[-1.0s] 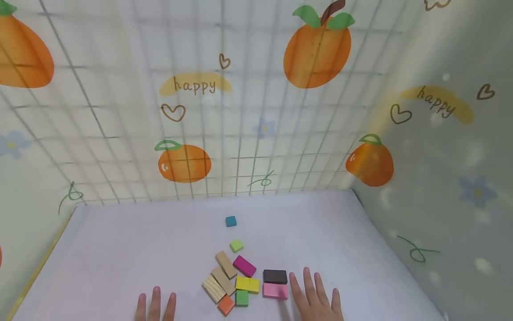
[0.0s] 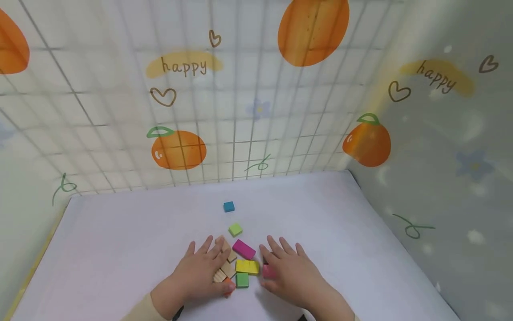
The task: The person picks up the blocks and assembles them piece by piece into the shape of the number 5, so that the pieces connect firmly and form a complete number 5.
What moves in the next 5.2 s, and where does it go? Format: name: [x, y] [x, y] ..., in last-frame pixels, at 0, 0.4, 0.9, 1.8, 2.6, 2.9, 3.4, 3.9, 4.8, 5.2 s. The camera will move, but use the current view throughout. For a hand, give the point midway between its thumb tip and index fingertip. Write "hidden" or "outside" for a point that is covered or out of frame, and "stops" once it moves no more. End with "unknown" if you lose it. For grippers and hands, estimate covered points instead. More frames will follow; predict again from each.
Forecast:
teal square block: [228, 206] [228, 206] [228, 206] [228, 206] [228, 206] [228, 203] [215, 203] [210, 235] [250, 228] [270, 223]
lime green square block: [235, 229] [235, 229] [233, 229] [245, 216] [245, 207] stops
plain wooden rectangular block: [227, 250] [217, 231] [221, 223] [231, 216] [232, 210] stops
left hand: [251, 260] [242, 241] [245, 229] [254, 226] [256, 219] [255, 210] [238, 202] [235, 233] [273, 235] [267, 258]
right hand: [277, 262] [260, 248] [250, 237] [260, 224] [258, 216] [257, 214] [256, 218] [244, 243] [267, 241] [281, 232]

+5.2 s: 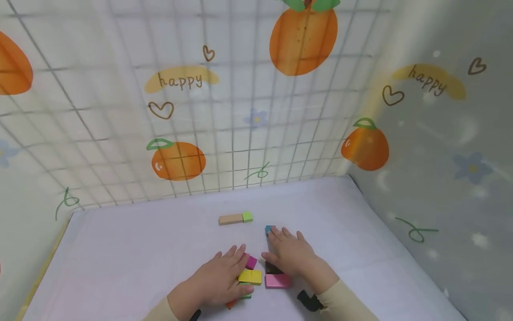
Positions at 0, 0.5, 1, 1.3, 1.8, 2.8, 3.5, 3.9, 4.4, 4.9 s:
magenta rectangular block: [248, 260] [226, 246] [219, 242] [213, 243] [209, 240] [212, 228] stops
left hand: [268, 266] [246, 254] [251, 252] [244, 250] [247, 252] [240, 237] [240, 239] unknown

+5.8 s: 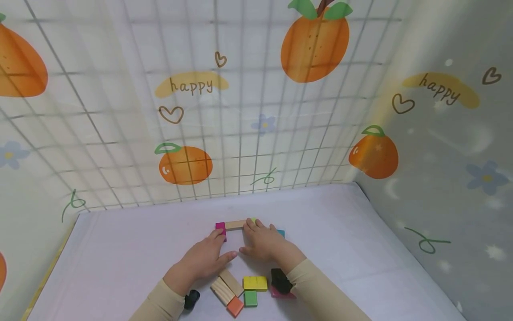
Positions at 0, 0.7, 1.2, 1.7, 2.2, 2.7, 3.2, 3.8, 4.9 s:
striped wooden rectangular block: [222, 291] [222, 291] [224, 291] [211, 283] [203, 274] [216, 264] [219, 260] [223, 257] [224, 251]
right hand: [259, 234] [262, 238] [257, 275] [247, 289] [245, 293] [244, 290] [243, 283] unknown

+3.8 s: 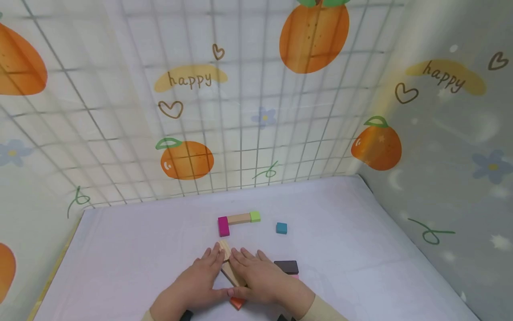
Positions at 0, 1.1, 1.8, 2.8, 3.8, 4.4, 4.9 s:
plain wooden rectangular block: [232, 275] [232, 275] [232, 275] [232, 275] [240, 268] [249, 264] [250, 266]
yellow rectangular block: hidden hidden hidden hidden [253, 265] [264, 251] [280, 249]

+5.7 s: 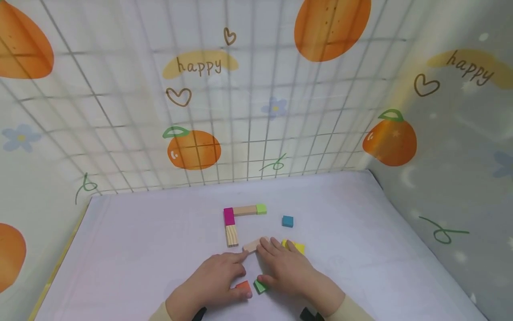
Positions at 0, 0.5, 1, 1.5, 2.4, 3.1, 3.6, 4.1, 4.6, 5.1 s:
teal square block: [288, 221] [288, 221] [288, 221] [288, 221] [288, 221] [288, 221] [288, 221] [287, 220] [274, 227] [271, 230]

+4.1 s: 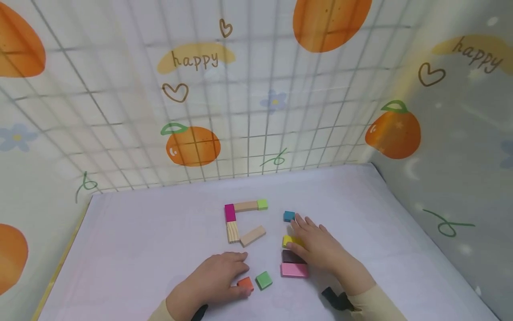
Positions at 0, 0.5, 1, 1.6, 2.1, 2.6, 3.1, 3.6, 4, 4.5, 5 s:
teal square block: [289, 216] [275, 223] [272, 226] hidden hidden [270, 228] stops
yellow rectangular block: [292, 242] hidden hidden hidden hidden hidden hidden [291, 242] [288, 242] [285, 242] [281, 240]
right hand: [302, 231] [291, 233] [290, 234] unknown

